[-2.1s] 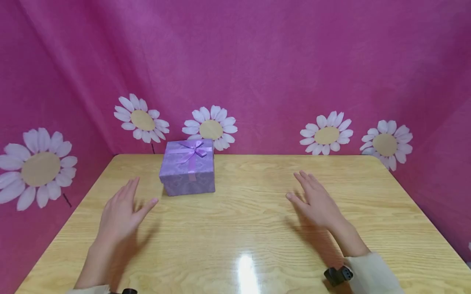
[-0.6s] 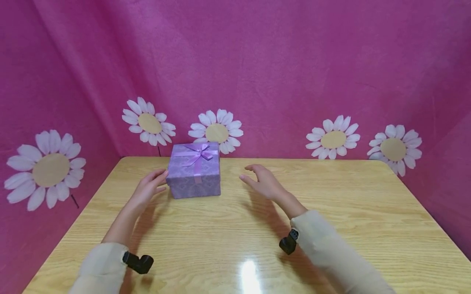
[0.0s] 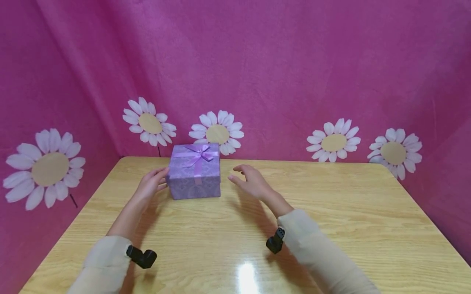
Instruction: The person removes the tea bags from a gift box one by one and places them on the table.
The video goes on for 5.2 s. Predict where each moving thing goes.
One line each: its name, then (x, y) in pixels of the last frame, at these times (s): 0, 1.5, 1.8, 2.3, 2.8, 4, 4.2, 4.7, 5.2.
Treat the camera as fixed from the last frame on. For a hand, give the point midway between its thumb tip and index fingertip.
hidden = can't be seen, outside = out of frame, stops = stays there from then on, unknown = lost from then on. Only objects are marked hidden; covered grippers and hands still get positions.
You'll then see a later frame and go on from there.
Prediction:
purple gift box lid with bow: (195, 163) (196, 164) (201, 167) (207, 172) (212, 177) (224, 187) (225, 188) (226, 190) (232, 196)
purple gift box base: (196, 188) (197, 189) (202, 193) (208, 198) (213, 204) (224, 218) (225, 219) (226, 223) (231, 230)
left hand: (174, 167) (177, 169) (181, 172) (187, 177) (192, 182) (203, 192) (203, 194) (204, 196) (208, 201)
right hand: (235, 171) (224, 168) (229, 168) (235, 174) (241, 179) (254, 192) (254, 194) (256, 198) (261, 204)

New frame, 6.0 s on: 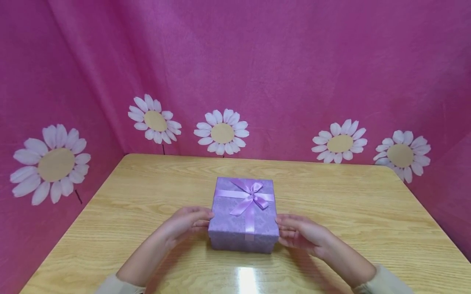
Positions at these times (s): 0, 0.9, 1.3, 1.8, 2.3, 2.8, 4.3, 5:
purple gift box lid with bow: (244, 207) (247, 213) (247, 212) (248, 213) (248, 210) (249, 208) (249, 177) (229, 169)
purple gift box base: (242, 242) (246, 251) (245, 253) (249, 247) stops
left hand: (218, 211) (220, 217) (220, 212) (222, 207) (223, 206) (223, 203) (219, 170) (201, 163)
right hand: (276, 215) (280, 221) (279, 215) (278, 212) (279, 210) (280, 208) (284, 178) (265, 170)

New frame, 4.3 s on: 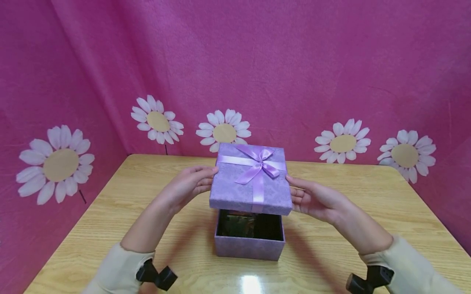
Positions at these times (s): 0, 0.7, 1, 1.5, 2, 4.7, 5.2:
purple gift box lid with bow: (251, 177) (230, 168) (221, 168) (206, 170) (186, 171) (143, 217) (149, 219)
left hand: (220, 170) (203, 163) (195, 163) (181, 165) (160, 165) unknown
right hand: (285, 178) (266, 170) (257, 170) (244, 172) (224, 172) (177, 215) unknown

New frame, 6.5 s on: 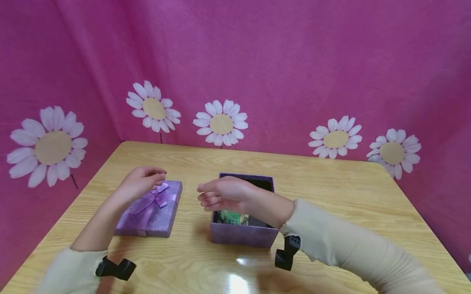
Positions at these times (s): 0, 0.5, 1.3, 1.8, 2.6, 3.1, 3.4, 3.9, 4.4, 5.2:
tea bag with green label: (233, 217) (233, 217) (233, 217) (233, 217) (233, 214) (239, 209) (242, 202) (262, 187) (286, 179) (294, 175)
left hand: (172, 173) (201, 179) (219, 190) stops
right hand: (203, 188) (234, 186) (243, 194) (241, 199) (240, 210) (243, 196) (246, 190) (259, 176) (283, 171) (293, 169)

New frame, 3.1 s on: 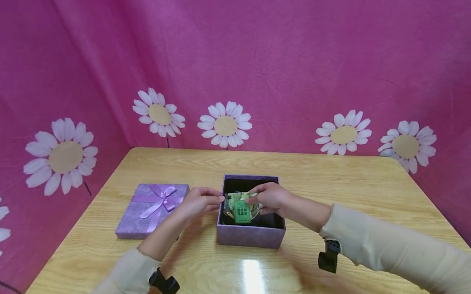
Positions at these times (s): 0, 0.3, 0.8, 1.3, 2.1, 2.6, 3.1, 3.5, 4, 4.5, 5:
tea bag with green label: (241, 211) (244, 204) (264, 188) (289, 179) (298, 175) (292, 175) stops
right hand: (248, 197) (251, 190) (264, 176) (288, 170) (299, 168) (296, 169) (296, 170) (295, 172) (303, 171) (291, 169) (273, 169)

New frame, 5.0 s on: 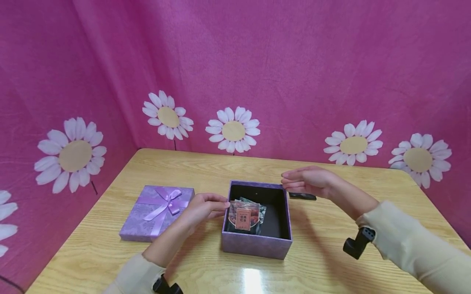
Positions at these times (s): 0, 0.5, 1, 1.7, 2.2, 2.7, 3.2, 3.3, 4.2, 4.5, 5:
tea bag with red label: (244, 218) (244, 218) (244, 218) (242, 218) (239, 216) (239, 217) (242, 215) (244, 213) (262, 200) (272, 197) (284, 200)
right hand: (281, 177) (265, 186) (256, 197) (253, 199) (241, 205) (236, 209) (244, 204) (245, 203) (261, 189) (272, 186) (284, 190)

